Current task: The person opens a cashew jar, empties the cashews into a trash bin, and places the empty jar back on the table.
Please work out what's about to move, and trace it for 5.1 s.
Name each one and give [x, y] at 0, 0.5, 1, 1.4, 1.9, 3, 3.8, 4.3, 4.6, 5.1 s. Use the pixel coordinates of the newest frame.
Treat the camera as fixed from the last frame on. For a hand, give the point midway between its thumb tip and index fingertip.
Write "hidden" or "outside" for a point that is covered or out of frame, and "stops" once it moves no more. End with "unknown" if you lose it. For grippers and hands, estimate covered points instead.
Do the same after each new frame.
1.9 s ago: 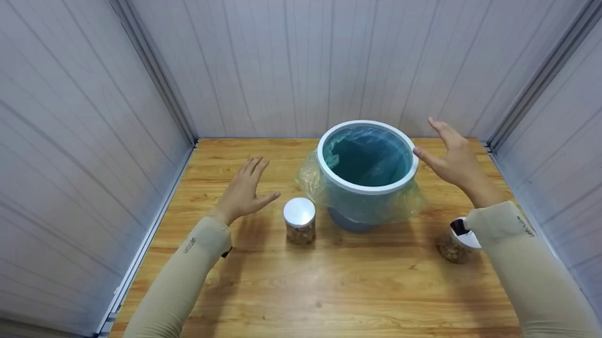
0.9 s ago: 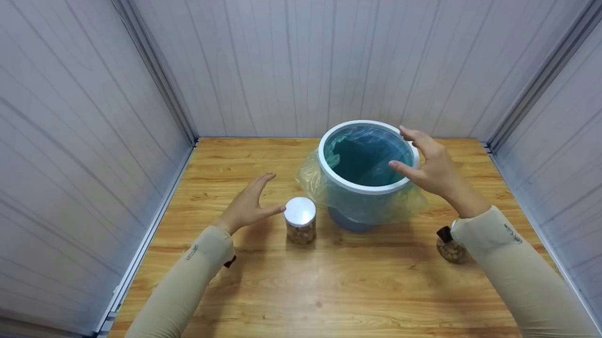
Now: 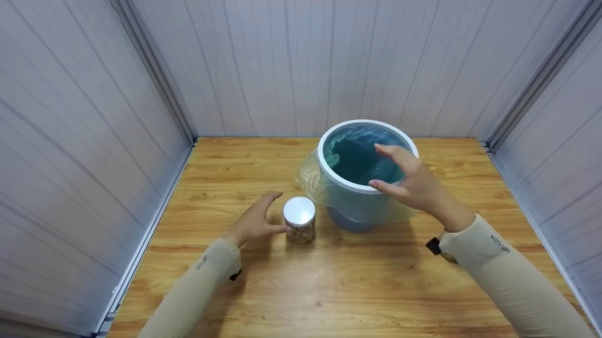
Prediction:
clear plastic jar of cashews: [301, 228] [301, 228] [301, 228] [301, 228] [300, 228] [288, 223] [278, 221] [273, 222] stops
round silver jar lid: [299, 210] [299, 210] [299, 210] [299, 210] [299, 210] [288, 205] [279, 204] stops
left hand: [284, 208] [288, 214] [294, 218] [298, 218] [300, 218] [287, 213] [278, 211] stops
right hand: [369, 164] [358, 175] [350, 181] [345, 183] [340, 183] [313, 191] [297, 196] [293, 203] stops

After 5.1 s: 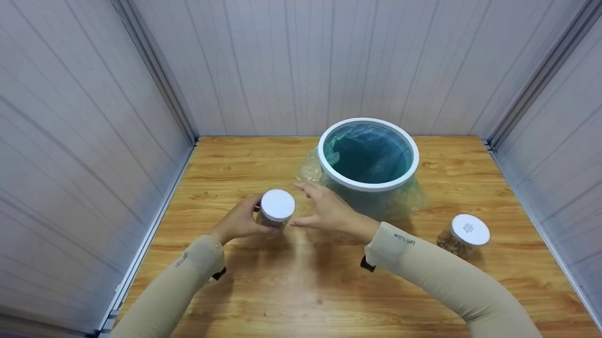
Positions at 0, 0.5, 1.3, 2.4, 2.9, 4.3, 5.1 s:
round silver jar lid: [277, 204] [281, 203] [286, 205] [290, 201] stops

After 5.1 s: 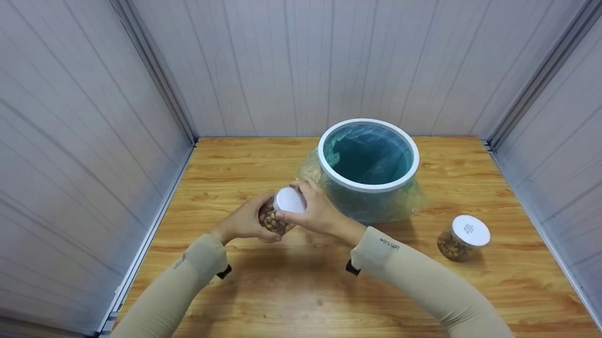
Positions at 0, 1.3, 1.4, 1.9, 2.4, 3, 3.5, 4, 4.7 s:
round silver jar lid: [291, 202] [293, 213] stops
right hand: [279, 198] [284, 214] [284, 214] [283, 201] [284, 208] [286, 216] [283, 203] [284, 208] [285, 214]

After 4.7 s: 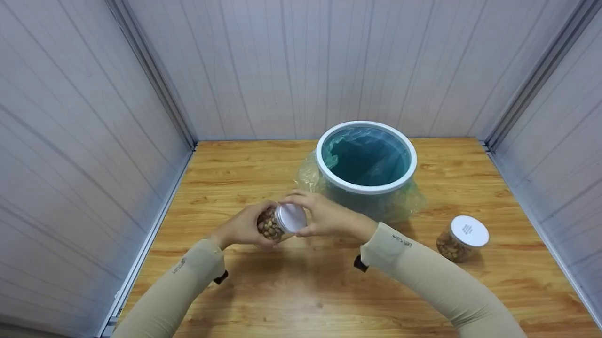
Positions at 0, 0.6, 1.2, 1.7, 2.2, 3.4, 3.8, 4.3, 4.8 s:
left hand: [278, 227] [279, 227] [278, 227] [278, 226] [277, 227] [278, 226] [277, 228] [271, 229] [266, 228]

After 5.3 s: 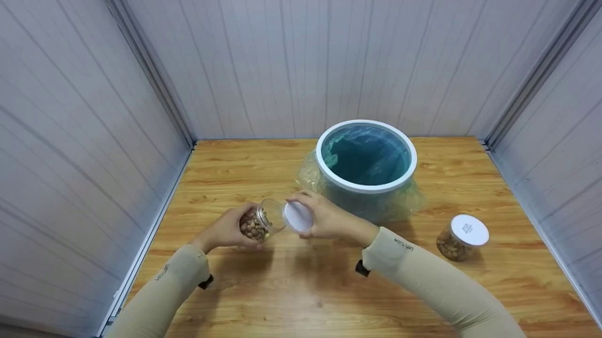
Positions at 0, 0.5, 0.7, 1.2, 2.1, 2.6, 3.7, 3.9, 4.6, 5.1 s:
round silver jar lid: [298, 217] [301, 224] [301, 227] [301, 234] [305, 245] [306, 248] [309, 252] stops
right hand: [289, 217] [295, 224] [295, 227] [296, 235] [300, 245] [302, 247] [305, 252] [305, 253] [305, 253] [301, 240]

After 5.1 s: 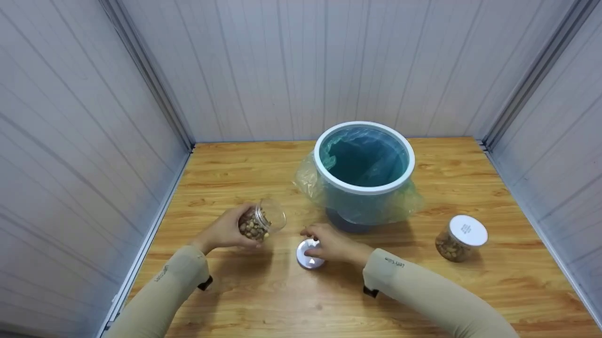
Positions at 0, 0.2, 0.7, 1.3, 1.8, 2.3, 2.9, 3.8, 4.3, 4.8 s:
right hand: [300, 242] [299, 241] [297, 238] [296, 235] [294, 229] [297, 221] [298, 215] [303, 197] [310, 184] [320, 174]

